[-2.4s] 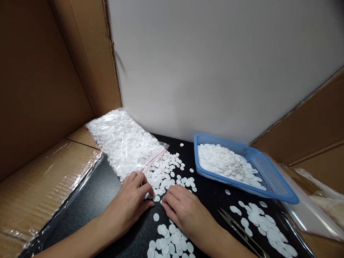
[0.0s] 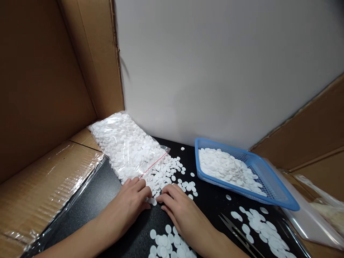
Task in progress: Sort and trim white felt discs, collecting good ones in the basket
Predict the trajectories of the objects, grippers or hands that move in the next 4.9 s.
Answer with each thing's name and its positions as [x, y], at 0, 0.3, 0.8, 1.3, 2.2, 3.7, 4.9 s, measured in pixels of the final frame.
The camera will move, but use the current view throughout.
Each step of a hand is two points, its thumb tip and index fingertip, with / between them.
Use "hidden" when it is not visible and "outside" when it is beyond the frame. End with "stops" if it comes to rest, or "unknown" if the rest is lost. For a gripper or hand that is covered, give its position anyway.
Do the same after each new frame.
white felt disc: hidden hidden hidden hidden [162, 202] [169, 220] hidden
left hand: [146, 200]/[149, 203] [153, 213]/[154, 213] [150, 212]/[153, 213] [148, 204]/[154, 216] [149, 202]/[164, 206] [176, 219]/[166, 220] [162, 207]/[173, 206]
right hand: [166, 204]/[155, 204] [177, 220]/[171, 221] [180, 215]/[177, 223] [169, 210]/[167, 212] [179, 216]/[175, 219] [171, 214]/[165, 221] [254, 208]/[255, 216]

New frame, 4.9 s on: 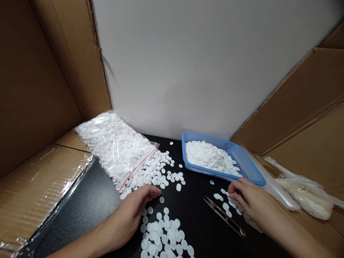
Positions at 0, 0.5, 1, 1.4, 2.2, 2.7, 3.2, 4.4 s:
white felt disc: hidden hidden hidden hidden hidden [149, 203] [159, 205] [156, 203]
white felt disc: hidden hidden hidden hidden hidden [170, 203] [173, 203] [180, 191]
left hand: [152, 198]/[161, 197] [141, 222]/[166, 193] [143, 241]/[166, 204] [120, 208]/[132, 200] [134, 207]/[142, 201] [145, 207]/[153, 204] [152, 206]/[161, 207] [162, 199]/[161, 199]
right hand: [231, 189]/[232, 196] [174, 202]/[164, 202] [170, 210]/[164, 218] [150, 195]/[143, 198] [151, 201]/[148, 201] [171, 202]/[172, 205] [171, 202]/[173, 206] [183, 191]/[183, 201]

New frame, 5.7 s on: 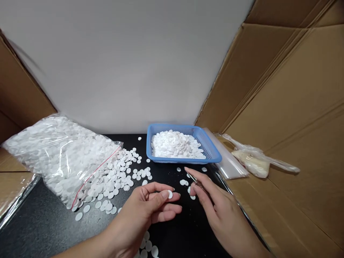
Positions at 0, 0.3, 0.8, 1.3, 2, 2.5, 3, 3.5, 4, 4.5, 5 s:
metal thread snips: [199, 186] [192, 205] [182, 204] stops
white felt disc: [170, 194] [171, 196] [173, 200] [173, 202] [174, 202] [173, 203] [172, 205] [172, 205] [168, 199] [170, 201] [170, 203]
left hand: [173, 188]/[172, 191] [175, 188]/[175, 195] [180, 199]/[179, 200] [181, 200]/[178, 200] [181, 201]/[179, 203] [181, 200]/[178, 205] [181, 203]/[178, 206] [181, 206]/[178, 210] [178, 197]/[172, 198] [181, 201]/[177, 204] [182, 206]/[178, 206]
right hand: [198, 185]/[185, 170] [189, 197]/[174, 180] [188, 202]/[171, 187] [188, 204]/[169, 189] [188, 204]/[170, 190] [189, 203]/[172, 194] [186, 205]/[171, 195] [187, 206]/[171, 198] [185, 204]/[170, 191] [186, 204]/[169, 193] [186, 202]/[172, 191]

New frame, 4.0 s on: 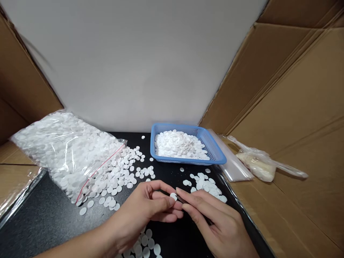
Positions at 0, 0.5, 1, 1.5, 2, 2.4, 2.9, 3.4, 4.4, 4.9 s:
metal thread snips: [185, 203] [185, 204] [187, 203] [201, 211] [181, 204] [167, 206] [166, 215] stops
left hand: [183, 195]/[176, 196] [186, 199]/[182, 203] [188, 205]/[182, 204] [180, 196]/[178, 199] outside [115, 245]/[113, 251] [119, 220]/[123, 212] [124, 220]/[121, 222] [101, 192]/[106, 201] [108, 209]/[117, 210]
right hand: [190, 203]/[175, 189] [190, 203]/[174, 191] [191, 201]/[177, 190] [186, 201]/[175, 183] [181, 200]/[173, 182] [167, 203]/[167, 202] [134, 206]/[133, 214] [122, 217]/[126, 222] [134, 214]/[135, 222] [134, 204]/[132, 214]

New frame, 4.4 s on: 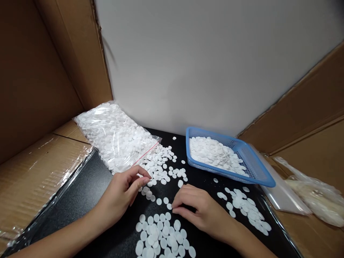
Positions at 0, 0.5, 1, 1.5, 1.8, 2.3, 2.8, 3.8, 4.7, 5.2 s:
white felt disc: [166, 201] [168, 199] [195, 199] hidden hidden hidden hidden hidden hidden hidden
left hand: [148, 175]/[148, 184] [148, 192]/[157, 195] [148, 194]/[156, 196] [150, 197]/[155, 198] [151, 195]/[156, 196] [153, 188]/[157, 194] [162, 204]/[162, 210] [160, 210]/[161, 215] [156, 195]/[161, 201] [149, 201]/[150, 217]
right hand: [173, 204]/[173, 211] [172, 195]/[171, 203] [196, 194]/[199, 203] [185, 197]/[178, 205] [174, 205]/[172, 211] [172, 204]/[166, 210] [166, 204]/[167, 207] [163, 208]/[168, 217] [166, 204]/[166, 210] [169, 194]/[161, 199]

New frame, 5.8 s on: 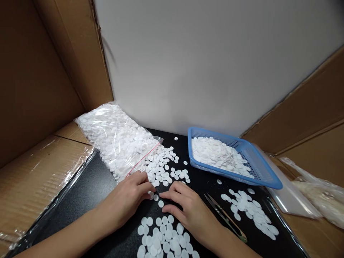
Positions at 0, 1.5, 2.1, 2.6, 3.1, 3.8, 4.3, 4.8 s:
white felt disc: [151, 195] [156, 201] [158, 222] hidden hidden hidden hidden hidden
white felt disc: [161, 204] [164, 199] [163, 221] hidden hidden hidden hidden hidden
left hand: [148, 190]/[155, 196] [160, 201]/[160, 200] [153, 225]/[156, 229] [140, 194]/[145, 195] [145, 195]/[150, 197] [146, 194]/[152, 199] [147, 191]/[155, 198] [144, 196]/[151, 200]
right hand: [163, 205]/[158, 197] [164, 196]/[168, 202] [169, 228]/[167, 234] [153, 200]/[150, 202] [164, 190]/[160, 198] [162, 202]/[159, 205] [172, 182]/[168, 190] [166, 200]/[156, 199]

